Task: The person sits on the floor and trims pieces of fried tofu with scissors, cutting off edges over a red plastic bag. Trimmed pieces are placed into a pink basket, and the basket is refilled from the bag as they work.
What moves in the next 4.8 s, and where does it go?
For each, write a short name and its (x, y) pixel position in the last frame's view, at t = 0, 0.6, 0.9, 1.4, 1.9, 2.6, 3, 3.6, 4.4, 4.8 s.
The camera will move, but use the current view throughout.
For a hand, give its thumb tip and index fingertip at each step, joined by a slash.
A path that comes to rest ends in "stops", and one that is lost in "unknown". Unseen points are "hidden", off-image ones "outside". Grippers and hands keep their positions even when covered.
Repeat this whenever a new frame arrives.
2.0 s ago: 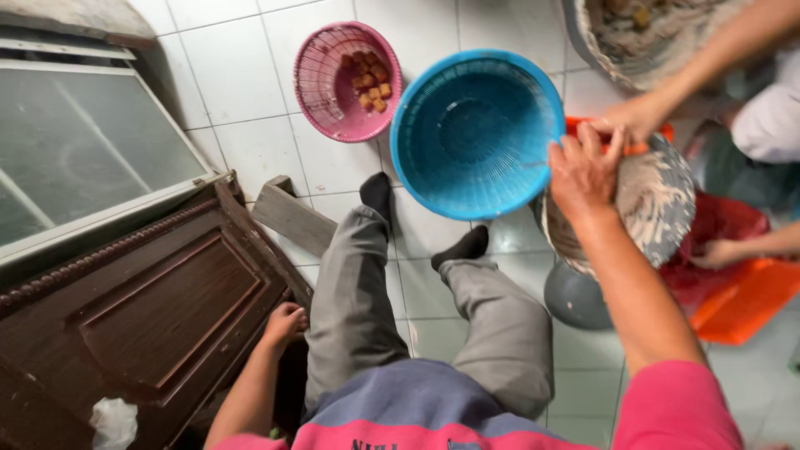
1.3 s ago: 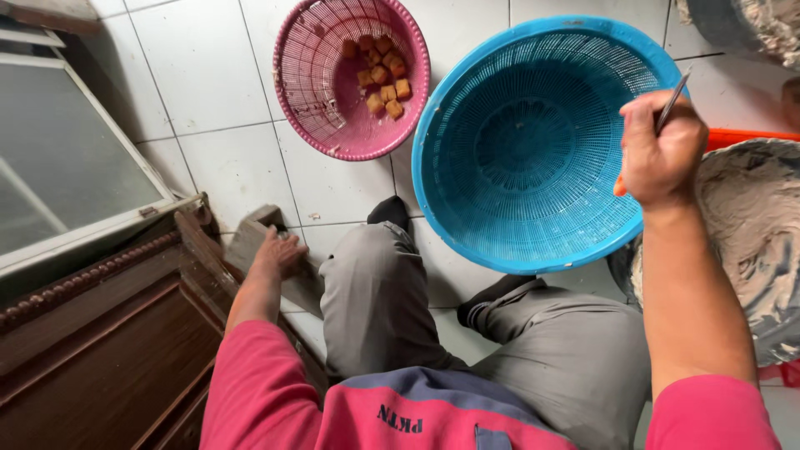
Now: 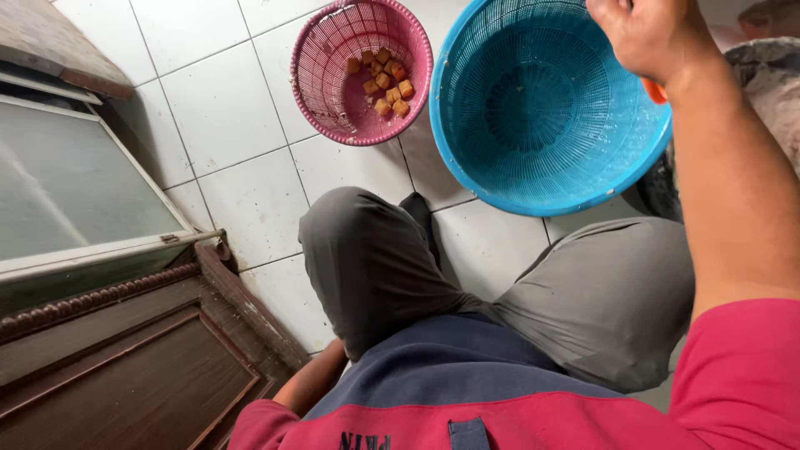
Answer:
blue plastic colander: (552, 98) (552, 90) (529, 42) (506, 2) stops
orange-handled scissors: (650, 81) hidden hidden hidden (733, 163) (602, 109) (574, 133) (763, 194) (516, 61) (448, 170)
red plastic bag of tofu: outside outside outside outside (661, 132) (530, 130) (503, 159) (621, 152) (427, 174) (388, 164)
left hand: (372, 273)/(380, 268) (149, 173)/(180, 155) (139, 204)/(168, 184) (230, 239)/(239, 227) (246, 203)/(255, 191) (229, 209)/(227, 202) (452, 192)/(406, 119) (501, 137)/(505, 123) (400, 181)/(398, 146) (316, 128)/(316, 82)
right hand: outside/(600, 12) (600, 181)/(597, 206) (601, 92)/(552, 109) (612, 66)/(622, 44) (752, 66)/(760, 61) (548, 69)/(543, 73) (536, 102)/(531, 105) outside (507, 88)/(523, 66) (402, 183)/(398, 174)

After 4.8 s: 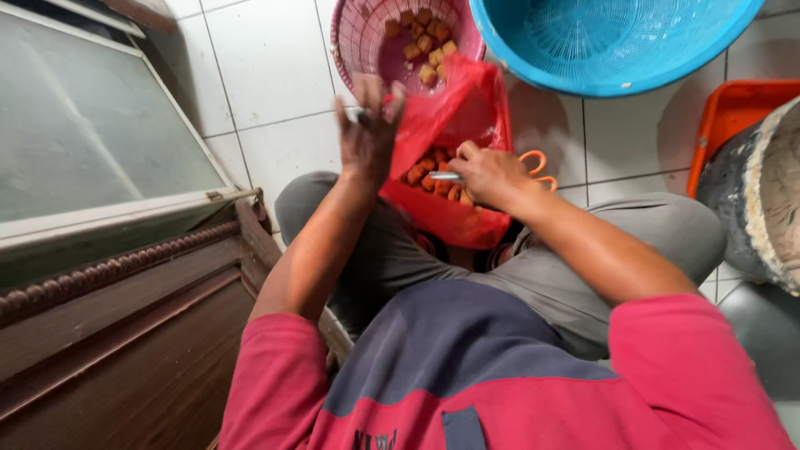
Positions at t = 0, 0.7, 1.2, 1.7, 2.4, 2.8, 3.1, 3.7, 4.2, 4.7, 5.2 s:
orange-handled scissors: (506, 175) (619, 178) (497, 185) (546, 162) (521, 160) (511, 144) (455, 120) (539, 128) (669, 63) (505, 159) (488, 161)
red plastic bag of tofu: (450, 162) (469, 163) (474, 177) (458, 173) (451, 181) stops
pink plastic basket: (408, 40) (408, 40) (408, 40) (408, 40) (418, 50) (425, 61) stops
left hand: (385, 117)/(399, 77) (406, 106)/(417, 105) (440, 109)/(442, 111) (391, 110)/(357, 89) (471, 134)/(459, 93) (511, 158)/(510, 127) (444, 90)/(469, 84) (528, 83)/(547, 107) (451, 181)/(444, 177) (423, 84)/(438, 75) (427, 86)/(444, 74)
right hand: (459, 181)/(457, 172) (575, 141)/(577, 119) (465, 192)/(467, 169) (513, 116)/(518, 118) (531, 79)/(511, 93) (508, 103)/(485, 90) (518, 140)/(522, 121) (535, 176)/(523, 165) (650, 100)/(629, 97) (521, 181)/(504, 193) (507, 180)/(494, 196)

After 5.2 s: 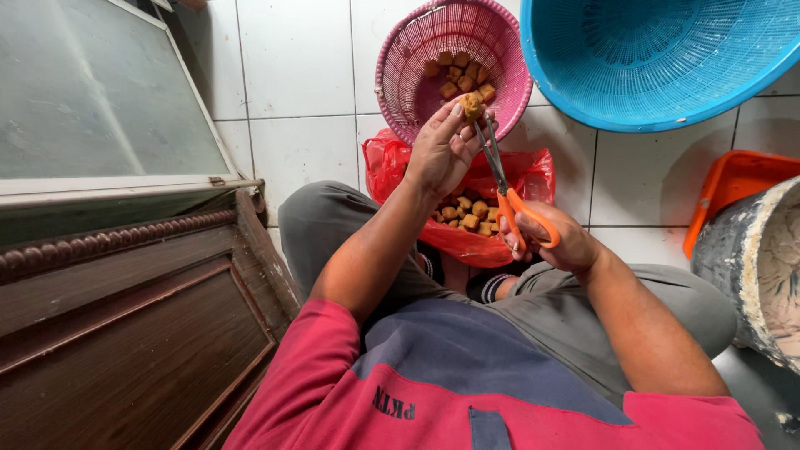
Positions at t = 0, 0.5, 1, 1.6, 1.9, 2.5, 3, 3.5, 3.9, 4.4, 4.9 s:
orange-handled scissors: (505, 190) (512, 187) (601, 146) (607, 148) (583, 157) (599, 154) (530, 187) (512, 193) (514, 193) (552, 167) (607, 149)
fried tofu piece: (470, 106) (489, 127) (457, 97) hidden hidden hidden hidden hidden hidden hidden hidden
left hand: (455, 107)/(473, 98) (480, 129)/(492, 117) (462, 89)/(458, 76) (463, 178)/(456, 176) (470, 199)/(465, 187) (498, 153)/(505, 152) (478, 110)/(488, 84) (466, 103)/(479, 88) (472, 113)/(481, 93) (475, 96)/(473, 68) (447, 186)/(448, 184)
right hand: (522, 213)/(505, 226) (531, 209)/(508, 220) (587, 175)/(575, 186) (589, 185)/(588, 173) (565, 202)/(562, 193) (588, 196)/(569, 190) (546, 221)/(520, 219) (528, 223)/(511, 224) (530, 221)/(511, 223) (542, 205)/(535, 208) (590, 185)/(575, 184)

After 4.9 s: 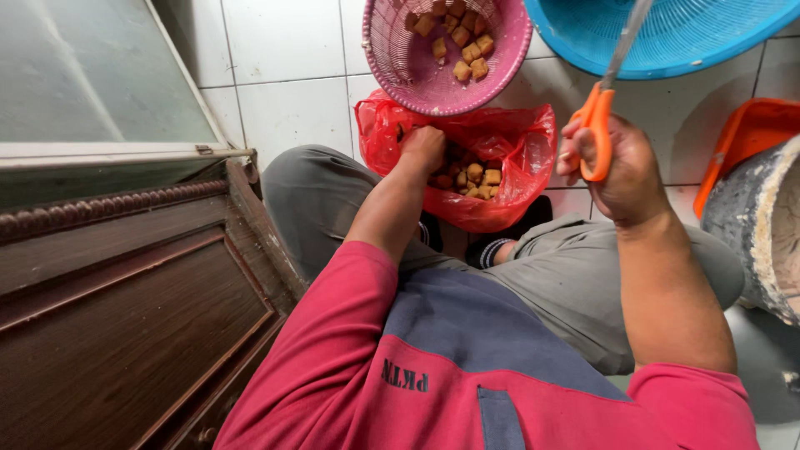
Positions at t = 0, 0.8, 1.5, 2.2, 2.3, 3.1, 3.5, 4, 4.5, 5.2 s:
orange-handled scissors: (604, 87) (513, 153) (504, 147) (585, 99) (599, 95) (595, 107) (601, 101) (580, 104) (574, 96) (634, 101)
fried tofu piece: hidden (457, 48) (469, 53) (438, 43) hidden hidden hidden hidden hidden hidden
fried tofu piece: hidden hidden hidden hidden hidden hidden hidden hidden (503, 99) (551, 128)
left hand: (440, 147)/(441, 145) (443, 49)/(462, 25) (457, 60)/(472, 31) (446, 47)/(423, 31) (451, 73)/(440, 64) (485, 150)/(485, 138) (517, 175)/(520, 167) (503, 158)/(487, 154) (494, 106)/(514, 71) (516, 126)/(538, 92)
right hand: (585, 130)/(570, 131) (533, 183)/(509, 188) (528, 171)/(502, 183) (579, 142)/(559, 144) (594, 136)/(570, 138) (579, 149)/(565, 149) (585, 146)/(570, 146) (564, 146)/(554, 148) (537, 146)/(540, 128) (559, 144)/(580, 112)

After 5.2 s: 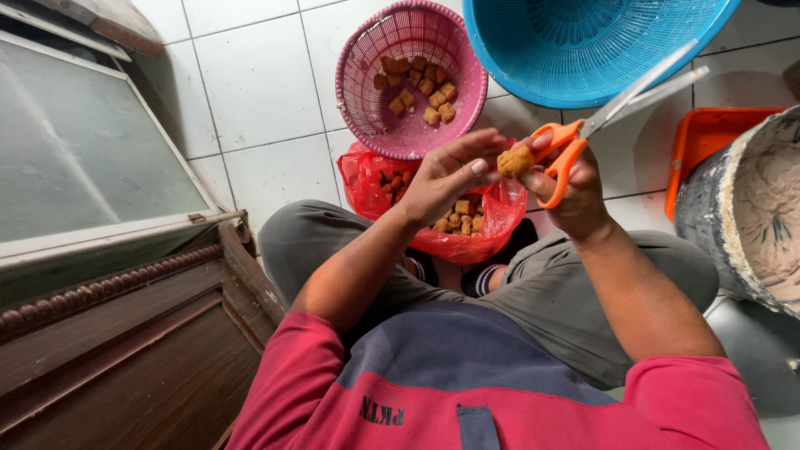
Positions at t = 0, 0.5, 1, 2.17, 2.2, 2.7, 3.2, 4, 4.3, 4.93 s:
orange-handled scissors: (580, 131) (565, 141) (549, 145) (483, 177) (483, 175) (552, 132) (553, 143) (475, 189) (472, 189) (483, 183)
fried tofu piece: (514, 161) (501, 162) (499, 157) (456, 126) (454, 125) hidden hidden hidden hidden hidden
fried tofu piece: hidden hidden hidden hidden hidden hidden hidden (414, 107) (420, 109) (451, 139)
left hand: (483, 164)/(498, 131) (489, 176)/(491, 146) (493, 174)/(494, 140) (446, 135)/(453, 115) (445, 135)/(452, 114) (453, 184)/(449, 184) (477, 208)/(472, 192) (403, 110)/(411, 87) (408, 112)/(417, 88) (450, 147)/(447, 99)
right hand: (523, 175)/(537, 145) (512, 181)/(528, 150) (506, 175)/(520, 147) (492, 203)/(488, 214) (489, 203)/(488, 214) (537, 170)/(535, 157) (559, 191)/(533, 180) (497, 212)/(483, 219) (497, 208)/(481, 220) (503, 208)/(486, 214)

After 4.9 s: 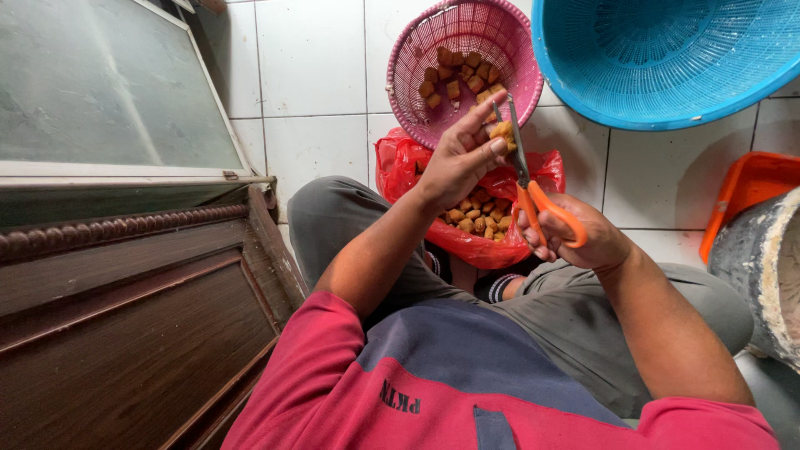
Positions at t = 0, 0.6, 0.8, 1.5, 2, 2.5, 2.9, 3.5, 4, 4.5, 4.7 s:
orange-handled scissors: (525, 185) (579, 150) (580, 156) (532, 190) (512, 193) (528, 183) (606, 142) (594, 150) (526, 194) (511, 198) (508, 198)
fried tofu piece: hidden hidden hidden (484, 103) (479, 102) (495, 124) hidden hidden hidden hidden hidden
left hand: (499, 143)/(504, 94) (472, 197)/(469, 194) (472, 222)/(469, 211) (469, 114)/(476, 89) (462, 111)/(467, 91) (487, 125)/(488, 100) (477, 167)/(467, 168) (468, 193)/(465, 195) (463, 113)/(476, 99) (458, 111)/(469, 93) (458, 109)/(468, 92)
right hand: (541, 214)/(521, 218) (571, 186)/(559, 190) (571, 195)/(559, 195) (549, 227)/(524, 225) (528, 222)/(513, 228) (529, 216)/(526, 222) (595, 178)/(580, 181) (579, 186)/(568, 191) (546, 226)/(523, 232) (528, 227)/(513, 232) (526, 226)/(510, 232)

